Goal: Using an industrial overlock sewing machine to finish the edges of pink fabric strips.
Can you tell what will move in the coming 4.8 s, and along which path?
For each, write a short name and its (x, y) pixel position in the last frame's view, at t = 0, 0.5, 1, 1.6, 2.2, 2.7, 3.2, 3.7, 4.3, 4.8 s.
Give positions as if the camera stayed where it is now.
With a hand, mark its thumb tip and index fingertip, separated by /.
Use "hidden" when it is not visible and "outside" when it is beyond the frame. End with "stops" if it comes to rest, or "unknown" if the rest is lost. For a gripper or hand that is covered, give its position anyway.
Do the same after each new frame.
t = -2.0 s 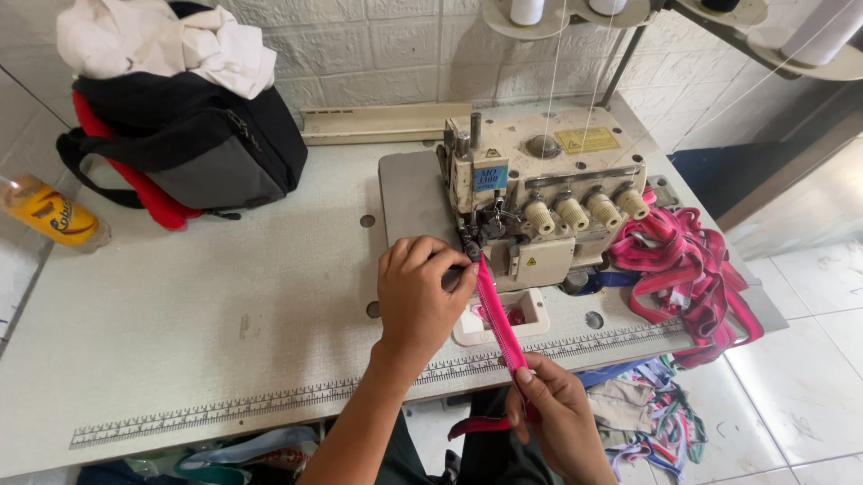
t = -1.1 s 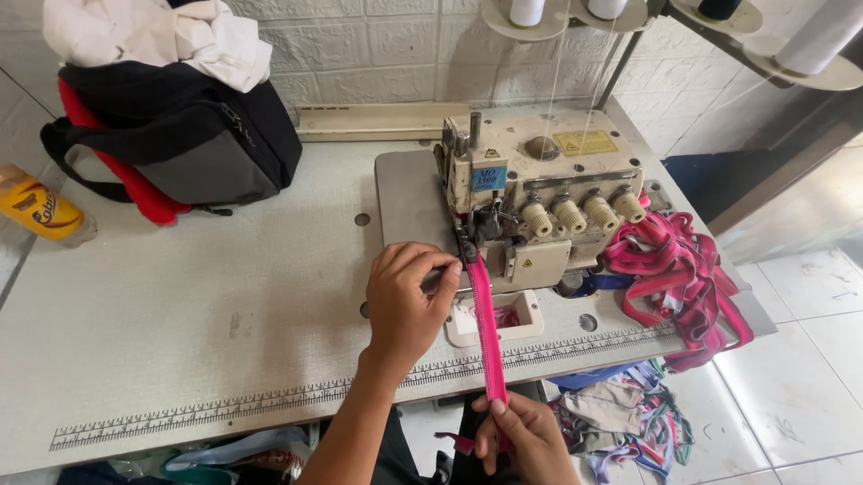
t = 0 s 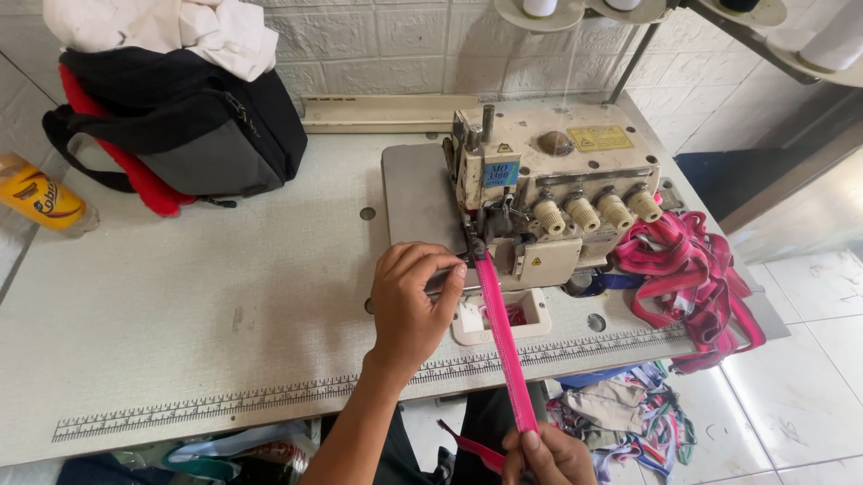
pink fabric strip: (504, 337) (493, 328) (495, 329) (513, 327) (507, 319) (496, 320) (493, 309) (499, 316) (493, 308) (490, 307)
left hand: (461, 266)/(461, 266) (460, 269)/(461, 270) (459, 270)/(459, 273) (460, 269)/(461, 265) (460, 269)/(460, 270) (460, 268)/(461, 269) (428, 156)/(445, 136) (415, 176)/(438, 120) (383, 232)/(377, 187) (449, 175)/(451, 151)
right hand: (525, 432)/(504, 450) (500, 390)/(482, 407) (504, 389)/(486, 406) (547, 418)/(518, 449) (535, 392)/(507, 417) (508, 372)/(487, 389) (491, 407)/(474, 429) (505, 414)/(490, 435) (514, 429)/(497, 449) (507, 484)/outside

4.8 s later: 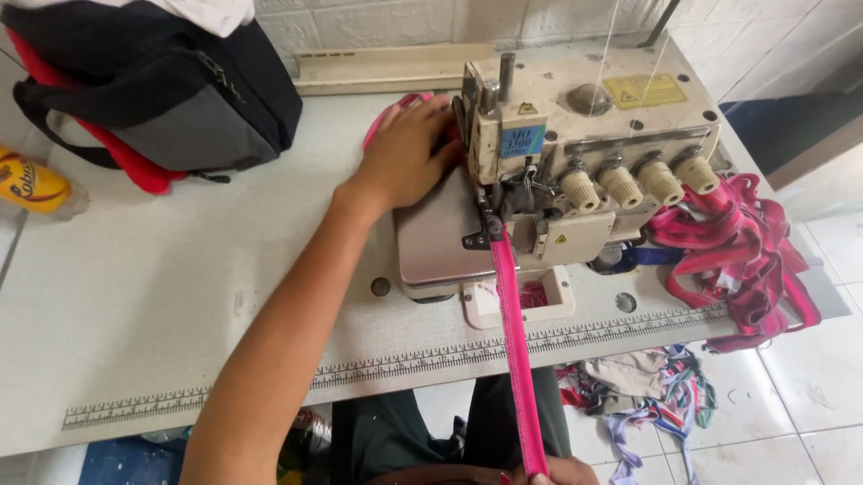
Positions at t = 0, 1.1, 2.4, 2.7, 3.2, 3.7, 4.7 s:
pink fabric strip: (508, 290) (514, 285) (514, 280) (513, 278) (523, 269) (523, 260) (497, 259)
left hand: (460, 142)/(463, 112) (439, 93)/(428, 97) (447, 112)/(453, 112) (446, 112)/(455, 116) (423, 101)/(427, 109) (420, 102)/(424, 107) (417, 99)/(422, 106)
right hand: (526, 472)/outside (526, 372)/(508, 389) (518, 378)/(498, 396) (519, 377)/(501, 399) (585, 382)/(565, 413) (560, 366)/(540, 392) (484, 349)/(461, 365)

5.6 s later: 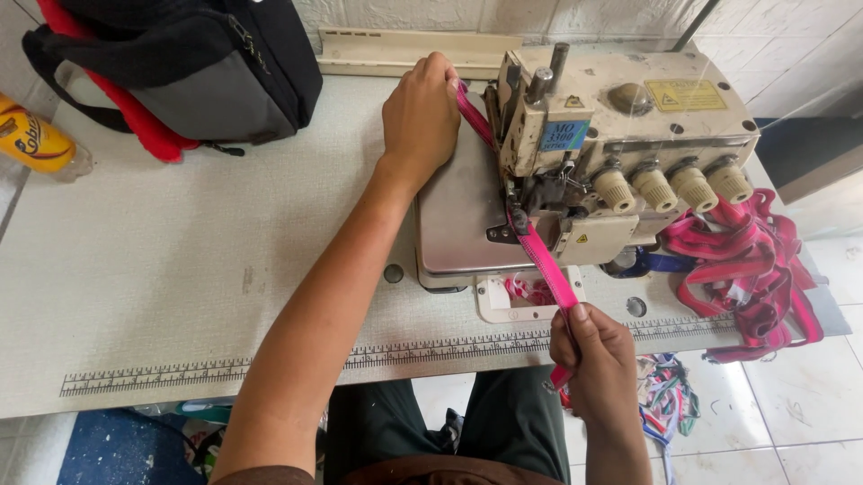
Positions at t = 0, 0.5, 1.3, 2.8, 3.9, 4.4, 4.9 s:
pink fabric strip: (533, 242) (528, 241) (440, 234) (479, 179) (480, 146) (462, 136) (457, 130)
left hand: (447, 83)/(450, 88) (401, 63)/(404, 67) (331, 371)/(325, 364) (471, 178)/(468, 146) (469, 125)/(464, 135) (446, 115)/(445, 123) (438, 110)/(434, 122)
right hand: (577, 305)/(554, 331) (528, 318)/(507, 337) (549, 310)/(530, 327) (550, 347)/(528, 356) (528, 349)/(506, 355) (559, 323)/(540, 340) (535, 321)/(516, 339)

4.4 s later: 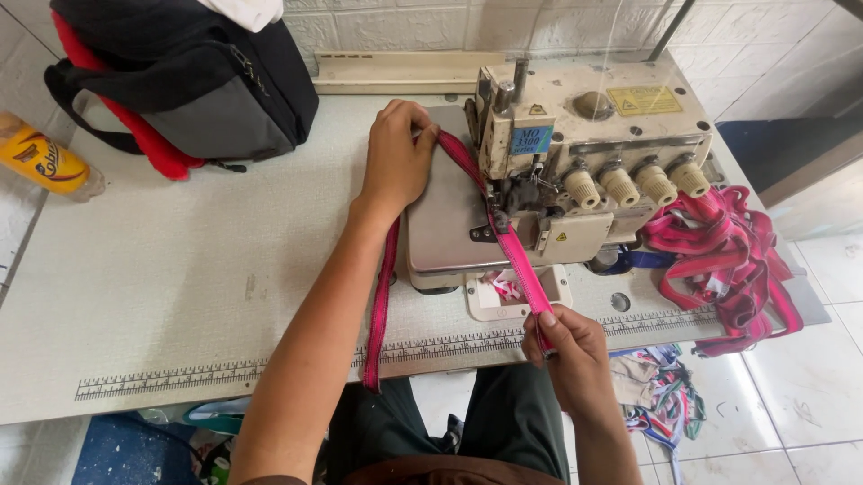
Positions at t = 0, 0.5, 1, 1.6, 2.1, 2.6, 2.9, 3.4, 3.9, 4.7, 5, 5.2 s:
pink fabric strip: (448, 143) (442, 137) (440, 134) (438, 132) (436, 130) (436, 128) (435, 128) (435, 128) (425, 118) (276, 180) (243, 216) (227, 260)
left hand: (433, 125)/(432, 132) (425, 120)/(422, 131) (427, 116)/(424, 129) (424, 115)/(422, 129) (424, 116)/(422, 128) (424, 115)/(421, 126) (424, 115)/(421, 126) (426, 115)/(421, 127) (406, 110)/(407, 122) (246, 181)/(252, 187) (194, 221)/(204, 227) (176, 287)/(179, 285)
right hand: (545, 314)/(528, 332) (522, 313)/(506, 331) (507, 314)/(492, 330) (529, 292)/(511, 310) (529, 278)/(520, 312) (511, 275)/(507, 313) (505, 267)/(497, 300) (506, 259)/(510, 304) (526, 266)/(528, 303) (513, 305)/(510, 309) (511, 307)/(511, 313) (503, 304)/(501, 315)

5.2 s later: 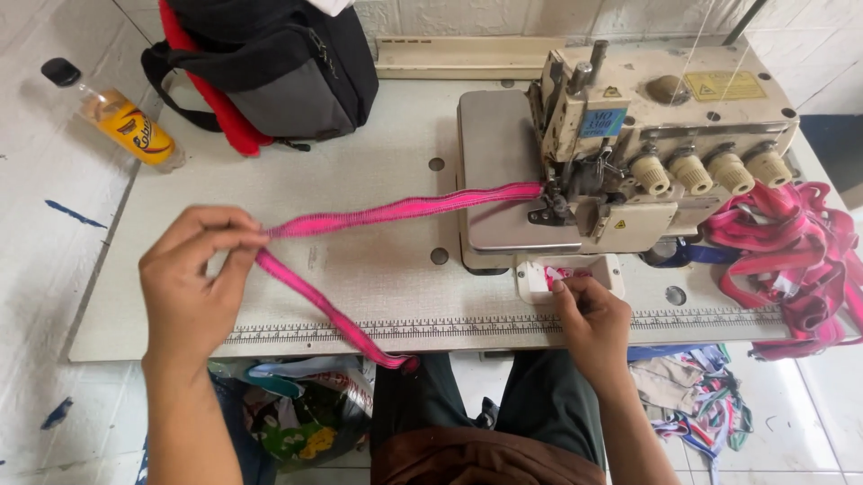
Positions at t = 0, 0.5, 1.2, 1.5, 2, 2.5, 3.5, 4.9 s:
pink fabric strip: (303, 225) (454, 438) (442, 228) (465, 151) (517, 153) (479, 168) (491, 302) (528, 202)
right hand: (555, 287)/(551, 298) (607, 272)/(602, 284) (755, 289)/(748, 291) (837, 300)/(836, 293) outside outside/(862, 284) (616, 305)/(612, 286) (657, 222)/(666, 213)

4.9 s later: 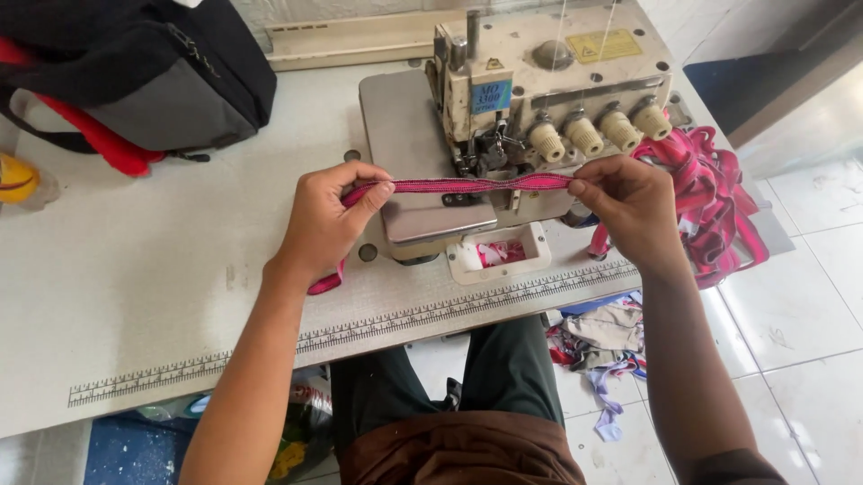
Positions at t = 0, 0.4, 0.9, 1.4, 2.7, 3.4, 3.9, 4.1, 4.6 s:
pink fabric strip: (438, 186) (437, 200) (370, 218) (358, 229) (346, 233) (350, 239) (375, 228) (395, 218) (386, 212)
left hand: (391, 184)/(397, 183) (370, 191)/(374, 195) (250, 228)/(251, 227) (231, 241)/(230, 241) (219, 249)/(218, 249) (221, 253)/(217, 249) (255, 245)/(256, 246) (281, 232)/(281, 234) (261, 229)/(260, 229)
right hand: (567, 186)/(575, 175) (563, 212)/(564, 196) (532, 210)/(540, 195) (543, 205)/(546, 200) (549, 206)/(556, 199) (560, 210)/(566, 203) (584, 202)/(588, 195) (604, 186)/(610, 188) (584, 182)/(595, 181)

